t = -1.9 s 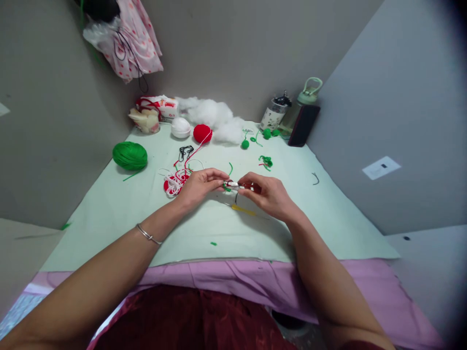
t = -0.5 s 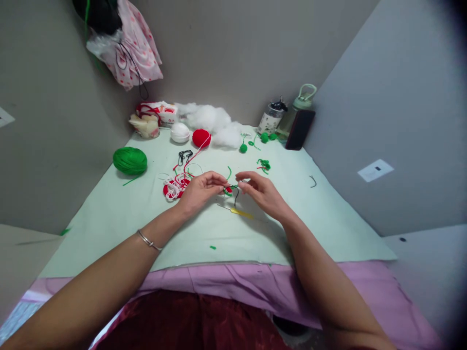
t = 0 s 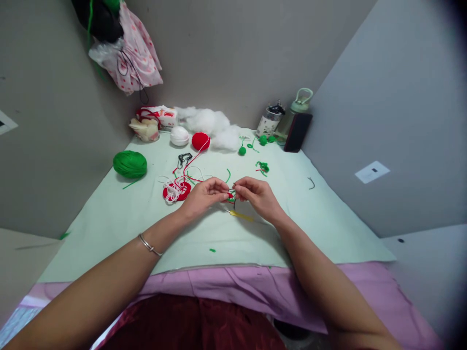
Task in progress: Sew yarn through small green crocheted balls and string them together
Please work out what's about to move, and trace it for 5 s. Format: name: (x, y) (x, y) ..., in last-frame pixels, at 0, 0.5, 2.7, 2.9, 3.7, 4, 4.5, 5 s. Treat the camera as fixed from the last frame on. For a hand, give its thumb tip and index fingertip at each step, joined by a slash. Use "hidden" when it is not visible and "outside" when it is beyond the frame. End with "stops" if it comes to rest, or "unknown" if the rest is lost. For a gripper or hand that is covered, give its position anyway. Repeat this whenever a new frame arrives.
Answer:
small red and green crocheted piece: (231, 193) (234, 196) (184, 154) (184, 153) (184, 154) (184, 154) (199, 172) hidden
needle threaded with dark yarn: (235, 204) (235, 204) (235, 204) (235, 204) hidden hidden (225, 182) (234, 174)
left hand: (232, 196)/(227, 190) (235, 199)/(235, 195) (186, 155)/(181, 150) (184, 154)/(178, 150) (183, 157)/(178, 152) (183, 157)/(178, 152) (202, 171)/(202, 164) (229, 188)/(229, 198)
right hand: (234, 188)/(234, 191) (239, 182)/(239, 182) unknown

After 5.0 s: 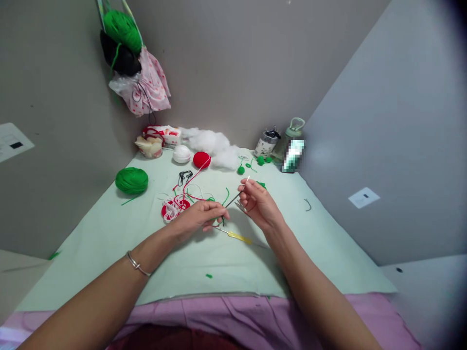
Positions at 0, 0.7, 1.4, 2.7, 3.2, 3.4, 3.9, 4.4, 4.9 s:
needle threaded with dark yarn: (234, 198) (241, 191) (238, 187) (250, 195) (239, 210) (242, 204) (245, 201) (249, 209) (248, 206)
left hand: (228, 210)/(228, 220) (220, 200)/(218, 206) (212, 191)/(209, 198) (177, 171)/(176, 164) (242, 234)/(241, 206) (232, 213)/(229, 217) (230, 216)/(227, 218) (234, 226)/(229, 229) (227, 204)/(226, 211)
right hand: (245, 182)/(243, 182) (264, 174)/(265, 175) (264, 174)/(264, 176) (259, 178)/(257, 180) (242, 188)/(239, 192) (257, 180)/(255, 182) (263, 173)/(264, 178) (268, 173)/(269, 177) (255, 174)/(257, 178)

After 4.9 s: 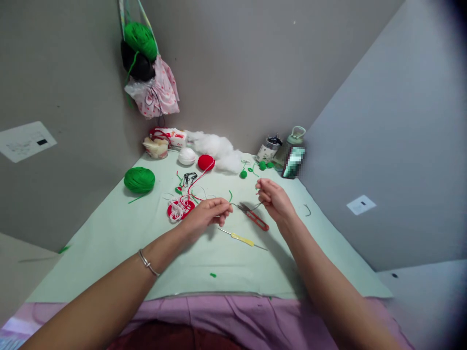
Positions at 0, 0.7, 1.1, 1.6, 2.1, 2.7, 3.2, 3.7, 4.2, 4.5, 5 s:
needle threaded with dark yarn: (252, 208) (241, 202) (238, 201) (233, 195) (254, 188) (246, 207) (239, 207) stops
small green crocheted ball: (243, 174) (243, 174) (243, 174) (243, 174) (243, 174) (231, 186) (220, 192) (218, 191) (219, 192) (225, 198) (226, 192)
left hand: (233, 204)/(231, 212) (229, 214)/(232, 217) (229, 206)/(220, 207) (214, 189)/(203, 187) (226, 201)/(223, 198) (226, 195)/(221, 195) (215, 190)/(217, 191) (214, 189)/(212, 190) (216, 190)/(214, 189) (224, 197)/(222, 193) (203, 178)/(205, 179)
right hand: (259, 178)/(260, 182) (244, 192)/(242, 197) (244, 192)/(243, 197) (245, 194)/(246, 198) (255, 167)/(253, 169) (229, 187)/(230, 187) (240, 193)/(237, 176) (232, 201)/(229, 206) (233, 204)/(232, 209) (232, 204)/(231, 208) (233, 199)/(231, 202)

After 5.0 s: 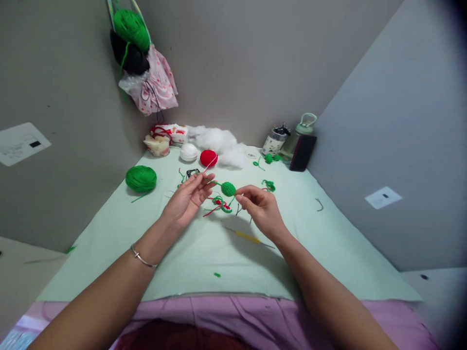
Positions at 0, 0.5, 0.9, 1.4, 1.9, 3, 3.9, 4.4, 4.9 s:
needle threaded with dark yarn: (239, 205) (236, 207) (236, 210) (236, 207) (241, 215) (241, 216) (230, 216) (226, 219) (238, 208)
small green crocheted ball: (228, 189) (224, 191) (224, 193) (226, 195) (229, 199) (229, 200) (231, 203) (226, 203) (227, 214)
left hand: (204, 175)/(205, 176) (227, 193)/(226, 190) (228, 199)/(226, 188) (230, 201)/(226, 190) (238, 206)/(231, 197) (238, 206)/(231, 198) (237, 208)/(230, 202) (230, 207)/(226, 204) (229, 222)/(227, 216)
right hand: (236, 196)/(234, 199) (234, 198)/(231, 200) (230, 200)/(232, 201) (234, 201)/(232, 202) (233, 204)/(235, 200) (232, 208)/(233, 207) (231, 209)/(231, 205) (232, 207)/(230, 199) (241, 196)/(244, 202)

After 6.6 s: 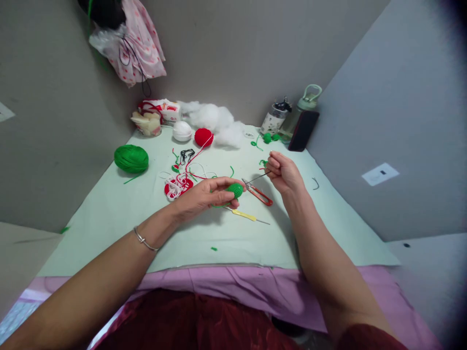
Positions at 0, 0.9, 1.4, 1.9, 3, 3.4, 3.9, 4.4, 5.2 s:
needle threaded with dark yarn: (257, 179) (258, 179) (238, 191) (230, 195) (230, 187) (230, 186) (230, 190) (239, 179) (239, 183)
small green crocheted ball: (235, 190) (230, 195) (224, 177) (220, 167) (222, 171) (223, 172) (222, 175) (227, 188) (225, 182)
left hand: (238, 193)/(245, 188) (232, 203)/(229, 194) (230, 184)/(226, 172) (225, 176)/(220, 162) (226, 176)/(222, 168) (227, 174)/(220, 169) (229, 181)/(223, 172) (231, 194)/(232, 185) (230, 189)/(227, 175)
right hand: (266, 151)/(277, 159) (285, 137)/(291, 149) (250, 224)/(246, 229) (236, 201)/(232, 197) (231, 182)/(227, 186) (231, 182)/(227, 185) (229, 179)/(235, 178) (245, 166)/(245, 172) (246, 172)/(240, 168)

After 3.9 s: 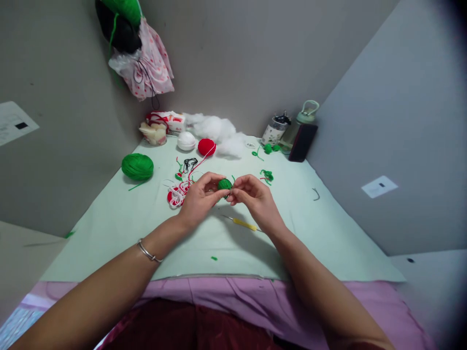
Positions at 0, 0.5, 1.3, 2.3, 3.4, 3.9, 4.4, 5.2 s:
needle threaded with dark yarn: (231, 199) (241, 189) (240, 193) (236, 191) (244, 190) stops
small green crocheted ball: (225, 185) (228, 197) (227, 191) (223, 189) (226, 186) (226, 184) (226, 188) (225, 188)
left hand: (231, 191)/(225, 181) (233, 203)/(234, 194) (232, 198)/(229, 185) (229, 196)/(225, 181) (230, 193)/(231, 181) (228, 185)/(228, 178) (227, 184)/(228, 182) (227, 188)/(228, 182)
right hand: (231, 188)/(237, 188) (246, 177)/(246, 182) (247, 182)/(242, 178) (244, 179)/(239, 169) (255, 178)/(252, 181) (245, 181)/(239, 178) (245, 179)/(245, 181) (243, 180)/(245, 182)

